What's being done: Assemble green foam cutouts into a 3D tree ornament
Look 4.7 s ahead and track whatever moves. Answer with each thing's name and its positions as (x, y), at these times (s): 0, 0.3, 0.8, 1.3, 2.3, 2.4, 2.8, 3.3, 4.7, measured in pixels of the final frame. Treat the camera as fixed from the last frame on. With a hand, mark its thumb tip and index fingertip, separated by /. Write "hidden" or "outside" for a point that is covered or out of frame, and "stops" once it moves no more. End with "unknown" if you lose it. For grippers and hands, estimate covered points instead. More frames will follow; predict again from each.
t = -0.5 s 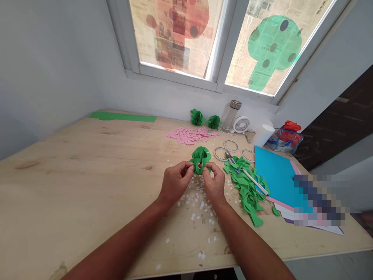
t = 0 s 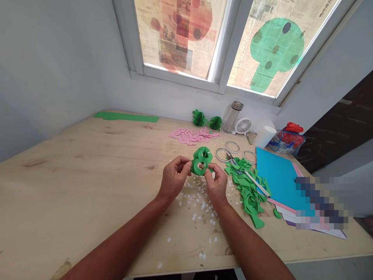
left hand: (191, 164)/(191, 166) (189, 163)/(190, 162) (199, 170)/(202, 169) (198, 169)/(201, 170) (181, 162)/(184, 162) (182, 162)/(185, 164) (195, 162)/(195, 161) (198, 168)/(195, 161) (195, 164)/(192, 157)

